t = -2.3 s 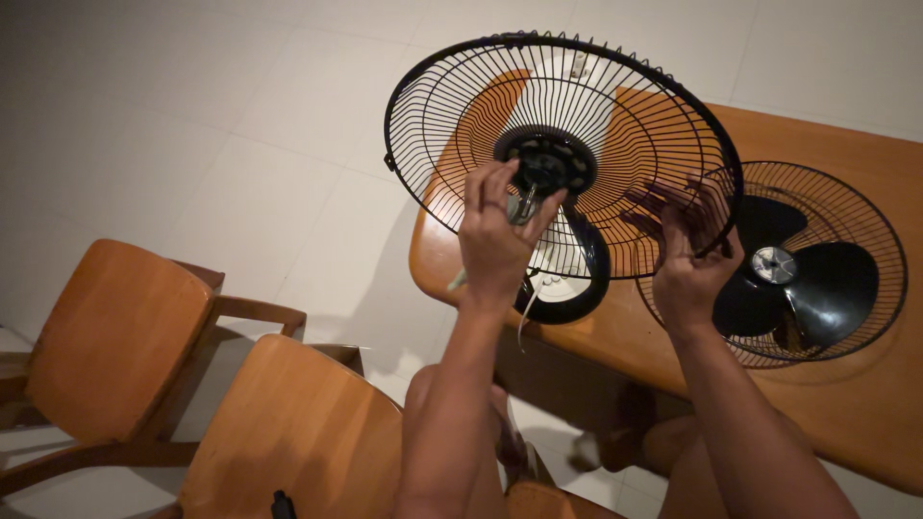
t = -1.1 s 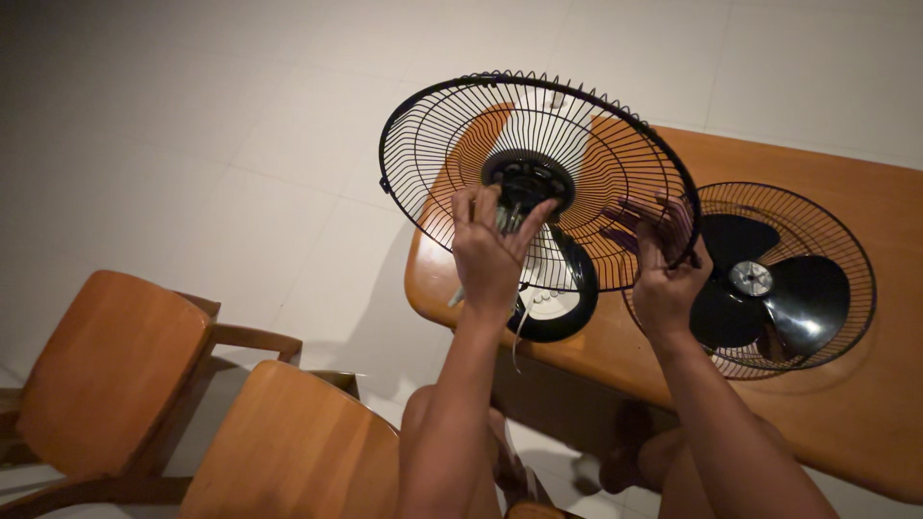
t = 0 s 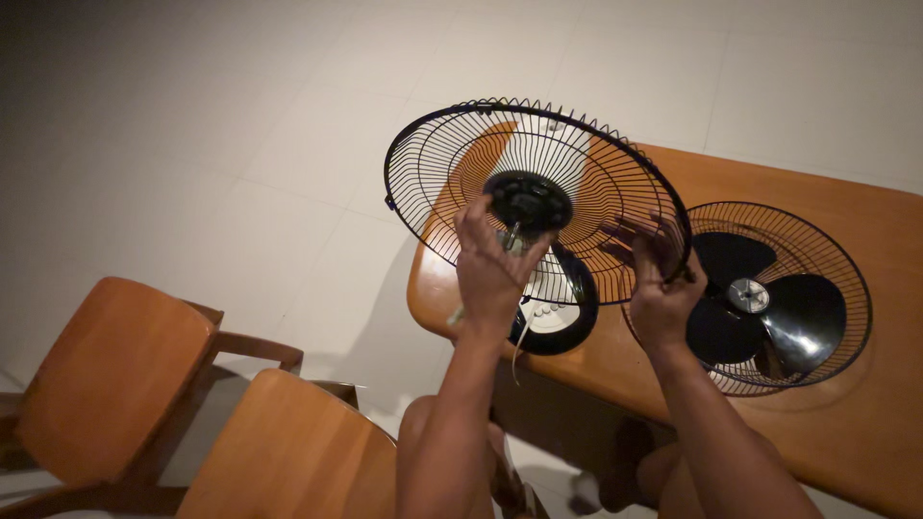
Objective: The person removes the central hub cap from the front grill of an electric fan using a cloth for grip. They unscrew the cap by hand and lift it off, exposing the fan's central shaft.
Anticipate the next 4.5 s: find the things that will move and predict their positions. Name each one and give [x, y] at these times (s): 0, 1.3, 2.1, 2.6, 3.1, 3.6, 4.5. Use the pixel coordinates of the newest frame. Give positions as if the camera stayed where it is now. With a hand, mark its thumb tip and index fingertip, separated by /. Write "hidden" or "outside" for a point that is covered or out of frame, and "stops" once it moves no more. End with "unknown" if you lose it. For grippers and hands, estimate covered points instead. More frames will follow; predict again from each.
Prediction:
pale green cloth: [505, 248] [458, 309] [456, 311] [452, 310] [510, 246] [461, 309] [460, 287]
left hand: [553, 231]/[493, 198] [540, 225]/[502, 199] [550, 216]/[502, 204] [548, 225]/[507, 198] [546, 230]/[506, 200] [554, 213]/[511, 206] [437, 257]/[422, 260]

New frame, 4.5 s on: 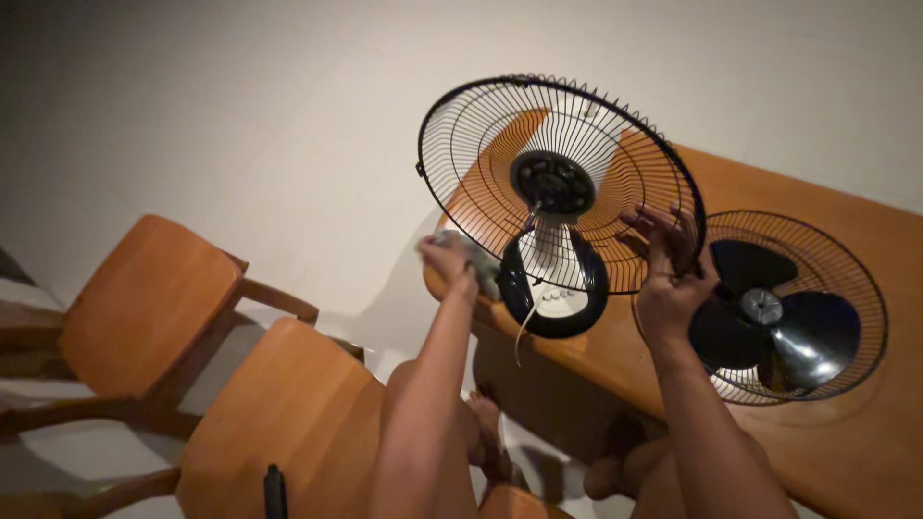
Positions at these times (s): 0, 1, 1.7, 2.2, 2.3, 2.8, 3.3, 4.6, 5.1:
black wire rear fan grille: [560, 183] [561, 187] [556, 194] [553, 196] [553, 193] [549, 196] [550, 197] [564, 202] [562, 204]
black plastic hub cap nut: [548, 187] [549, 196] [546, 200] [547, 204] [547, 200] [541, 202] [542, 201] [551, 209] [551, 210]
left hand: [457, 233]/[443, 235] [569, 208]/[530, 187] [571, 219]/[525, 194] [560, 221]/[536, 191] [560, 217]/[538, 186] [555, 218]/[535, 204] [554, 219]/[536, 204] [556, 237]/[551, 220] [553, 232]/[552, 214]
right hand: [655, 238]/[660, 219] [656, 232]/[659, 221] [652, 237]/[653, 227] [648, 237]/[651, 226] [647, 239]/[646, 229] [645, 242]/[650, 227] [599, 281]/[639, 262] [558, 211]/[564, 194] [550, 214]/[566, 200]

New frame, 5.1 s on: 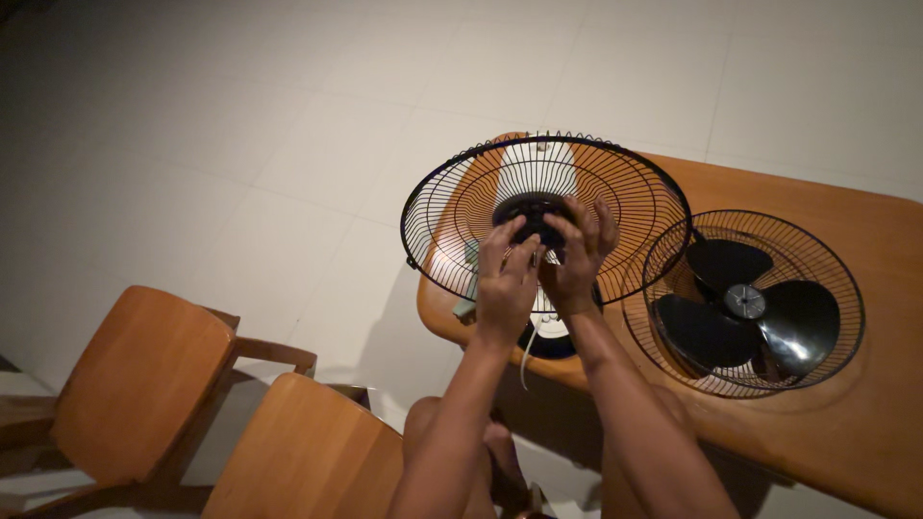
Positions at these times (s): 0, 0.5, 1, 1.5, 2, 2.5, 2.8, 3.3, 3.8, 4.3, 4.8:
black wire rear fan grille: [544, 222] [543, 216] [543, 217] [543, 217] [543, 216] [542, 216] [540, 215] [550, 208] [546, 205] [544, 205] [552, 179]
black plastic hub cap nut: [534, 229] [529, 224] [530, 226] [529, 225] [528, 224] [529, 222] [526, 222] [541, 218] [542, 215] [541, 215] [543, 202]
left hand: [539, 252]/[535, 236] [540, 247]/[536, 233] [537, 250]/[532, 236] [538, 250]/[534, 235] [543, 246]/[534, 233] [543, 245]/[534, 234] [541, 245]/[531, 232] [538, 248]/[538, 228] [527, 254]/[531, 221] [524, 235]/[529, 204] [521, 222]/[532, 183]
right hand: [534, 233]/[546, 218] [531, 240]/[544, 206] [535, 234]/[546, 217] [532, 237]/[542, 218] [533, 233]/[546, 216] [533, 232]/[544, 213] [536, 234]/[539, 216] [533, 232]/[564, 203] [529, 233]/[559, 207] [528, 232]/[560, 208] [533, 221]/[570, 187]

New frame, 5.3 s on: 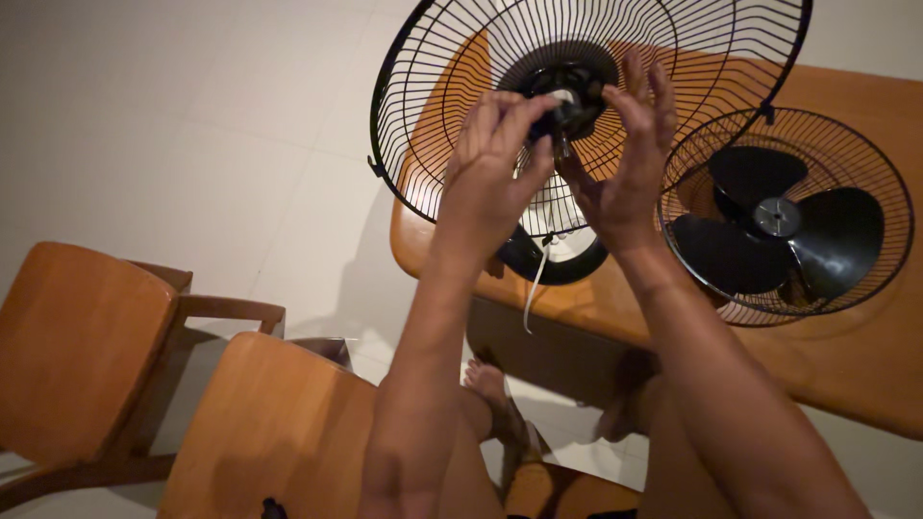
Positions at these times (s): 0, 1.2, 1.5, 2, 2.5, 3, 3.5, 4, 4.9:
black plastic hub cap nut: [560, 115] [543, 199] [382, 208] [433, 212] [445, 218] [446, 212] [456, 204] [546, 170] [552, 133]
left hand: [546, 144]/[549, 99] [514, 170]/[538, 161] [378, 174]/[323, 147] [421, 164]/[422, 149] [431, 164]/[438, 175] [436, 166]/[426, 162] [474, 173]/[442, 177] [581, 194]/[548, 153] [587, 164]/[520, 106]
right hand: [558, 141]/[606, 91] [545, 163]/[580, 105] [554, 154]/[587, 105] [558, 149]/[584, 99] [557, 143]/[577, 94] [548, 122]/[562, 96] [549, 121]/[567, 104] [552, 134]/[564, 101] [563, 128]/[568, 108]

